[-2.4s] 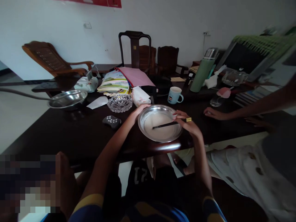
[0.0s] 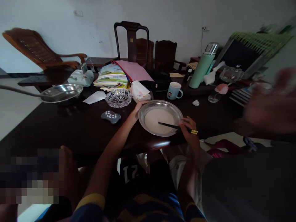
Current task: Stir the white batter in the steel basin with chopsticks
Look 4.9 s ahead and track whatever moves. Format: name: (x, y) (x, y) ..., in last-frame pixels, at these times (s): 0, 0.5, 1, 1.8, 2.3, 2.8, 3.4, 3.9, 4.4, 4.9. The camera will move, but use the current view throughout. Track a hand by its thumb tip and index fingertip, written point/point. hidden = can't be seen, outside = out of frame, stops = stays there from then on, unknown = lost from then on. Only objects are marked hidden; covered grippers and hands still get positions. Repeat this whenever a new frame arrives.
black chopsticks with gold ends: (178, 127) (183, 123) (179, 119) (187, 121) (182, 115) (174, 122) (173, 127) (181, 120) (178, 122) (188, 113)
light blue mug: (174, 91) (174, 91) (174, 91) (174, 91) (173, 87) (173, 83) (142, 97) (96, 164) hidden hidden
right hand: (180, 123)/(177, 127) (187, 118)/(184, 121) (180, 116)/(178, 119) (190, 120)/(189, 123) (185, 121)/(179, 112) (175, 132)/(172, 125) (175, 132)/(170, 123) (201, 110)/(197, 105) (194, 145)/(180, 126) (198, 114)/(192, 116)

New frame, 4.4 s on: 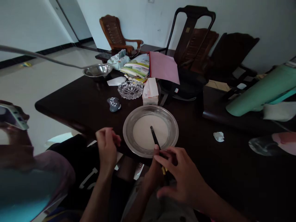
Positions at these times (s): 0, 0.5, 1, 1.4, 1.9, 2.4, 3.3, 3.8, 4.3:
black chopsticks with gold ends: (158, 148) (178, 147) (202, 131) (203, 129) (202, 129) (211, 128) (216, 131) (215, 135) (203, 133)
steel basin of white batter: (151, 131) (154, 132) (174, 127) (174, 128) (172, 126) stops
right hand: (154, 192)/(155, 155) (189, 158)/(181, 155) (228, 127)/(210, 128) (229, 117)/(214, 121) (217, 124)/(213, 127) (227, 123)/(215, 129) (230, 123)/(214, 131) (230, 123)/(218, 129) (216, 125)/(208, 131)

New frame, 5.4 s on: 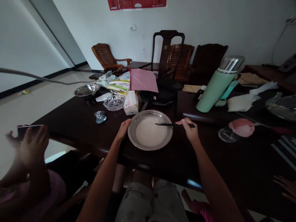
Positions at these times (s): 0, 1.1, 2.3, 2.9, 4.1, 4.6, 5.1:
black chopsticks with gold ends: (175, 125) (171, 131) (177, 129) (168, 129) (172, 131) (167, 131) (167, 128)
right hand: (180, 120)/(176, 126) (179, 122)/(175, 129) (184, 120)/(178, 128) (176, 124)/(173, 128) (179, 123)/(175, 130) (176, 124)/(172, 130) (175, 124)/(172, 129)

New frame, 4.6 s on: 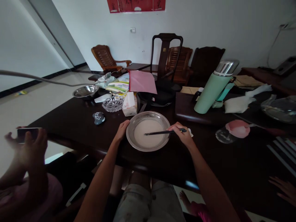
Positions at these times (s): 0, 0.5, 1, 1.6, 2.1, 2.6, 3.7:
black chopsticks with gold ends: (165, 133) (166, 129) (169, 128) (172, 133) (167, 133) (165, 130) (173, 132)
light blue mug: hidden hidden (16, 205) (18, 190) (37, 128) hidden hidden
right hand: (174, 126)/(170, 131) (173, 126)/(170, 130) (176, 124)/(172, 129) (179, 123)/(174, 131) (175, 125)/(171, 132) (173, 126)/(169, 130) (179, 123)/(174, 131)

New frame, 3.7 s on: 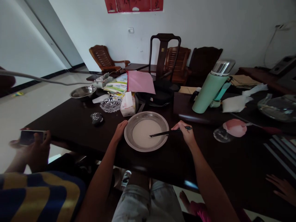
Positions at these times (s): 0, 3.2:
black chopsticks with gold ends: (171, 132) (162, 131)
left hand: (130, 120)/(126, 127) (127, 124)/(128, 116)
right hand: (177, 122)/(172, 130) (170, 126)/(167, 130)

